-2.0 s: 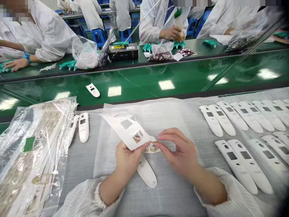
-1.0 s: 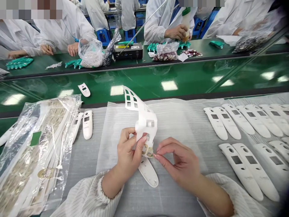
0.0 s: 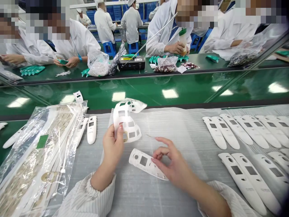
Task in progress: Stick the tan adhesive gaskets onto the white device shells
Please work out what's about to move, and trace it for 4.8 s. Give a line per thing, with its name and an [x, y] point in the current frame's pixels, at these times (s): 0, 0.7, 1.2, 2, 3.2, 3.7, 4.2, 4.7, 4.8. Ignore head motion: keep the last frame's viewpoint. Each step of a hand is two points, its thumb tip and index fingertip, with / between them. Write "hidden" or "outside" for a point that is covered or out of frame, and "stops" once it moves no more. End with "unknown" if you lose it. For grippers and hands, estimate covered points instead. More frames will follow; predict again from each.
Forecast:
white backing sheet with square cutouts: [126, 118] [143, 123] [149, 123] stops
white device shell: [148, 165] [159, 152] [159, 154] [159, 152] stops
tan adhesive gasket: [151, 137] [169, 123] [173, 141] [161, 148] stops
left hand: [122, 125]/[122, 121] [166, 160]/[162, 148] [166, 159]/[163, 156] [167, 161]/[162, 158] [167, 161]/[162, 158] [167, 161]/[162, 158] stops
right hand: [154, 158]/[154, 140] [160, 149]/[173, 130] [179, 138]/[180, 140] [166, 145]/[169, 148] [165, 145]/[169, 147] [164, 145]/[168, 147] [164, 144]/[168, 145] [166, 141]/[165, 134] [163, 147]/[161, 133]

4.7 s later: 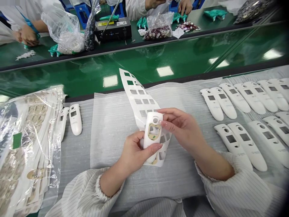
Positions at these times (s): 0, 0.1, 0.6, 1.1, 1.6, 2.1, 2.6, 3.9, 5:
white backing sheet with square cutouts: [141, 104] [140, 104] [143, 105] [146, 104] [138, 102] [138, 104] [137, 105] [129, 105] [138, 111]
white device shell: [153, 136] [153, 136] [156, 138] [154, 136] [155, 132] [149, 142] [149, 142] [147, 142] [153, 59]
tan adhesive gasket: [154, 131] [154, 132] [158, 133] [155, 133] [155, 128] [149, 139] [149, 138] [148, 139] [157, 60]
left hand: [162, 144]/[156, 140] [162, 145]/[157, 140] [164, 147]/[158, 144] [159, 142]/[153, 139] [143, 131]/[143, 132] [146, 134]/[145, 133] stops
right hand: [159, 122]/[157, 114] [155, 130]/[153, 114] [160, 119]/[158, 123] [159, 132]/[153, 111] [159, 130]/[154, 111] [154, 138]/[147, 118] [155, 138]/[147, 118] [156, 133]/[145, 118] [149, 120]/[149, 105]

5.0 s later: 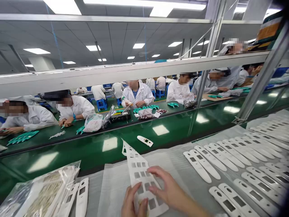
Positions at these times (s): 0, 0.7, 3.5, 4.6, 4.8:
white backing sheet with square cutouts: [141, 178] [137, 174] [148, 186] [144, 176] [145, 173]
white device shell: [226, 204] [226, 204] [185, 188] [156, 213] [159, 216]
tan adhesive gasket: hidden [146, 199] hidden [150, 196] [151, 195]
right hand: [149, 186]/[148, 172] [152, 201]/[148, 189] [183, 190]/[190, 161] [151, 186]/[157, 191] [152, 186]/[157, 192]

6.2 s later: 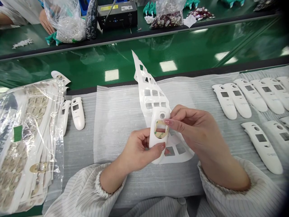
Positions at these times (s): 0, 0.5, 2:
left hand: [167, 146]/[168, 134] [168, 145]/[171, 134] [172, 148]/[168, 144]
right hand: [164, 120]/[172, 127] [163, 121]/[172, 127] [158, 131]/[163, 124]

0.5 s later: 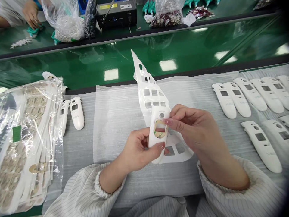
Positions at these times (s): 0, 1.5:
left hand: [168, 145]/[170, 133] [172, 148]/[167, 143]
right hand: [163, 121]/[171, 127] [157, 130]/[163, 123]

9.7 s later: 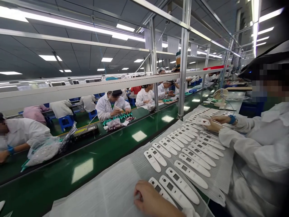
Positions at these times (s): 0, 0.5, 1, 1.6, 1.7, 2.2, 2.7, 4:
sheet of tan adhesive gaskets: hidden hidden outside outside outside outside [78, 209] [99, 214]
white device shell: [162, 192] [162, 192] [163, 195] [142, 206] [135, 213] outside stops
right hand: [137, 204]/[135, 200] outside/[146, 206] [163, 201]/[165, 193] [142, 216]/[145, 209] outside/[136, 213] [109, 182]/[113, 160] [107, 194]/[106, 203] [117, 212]/[118, 207]

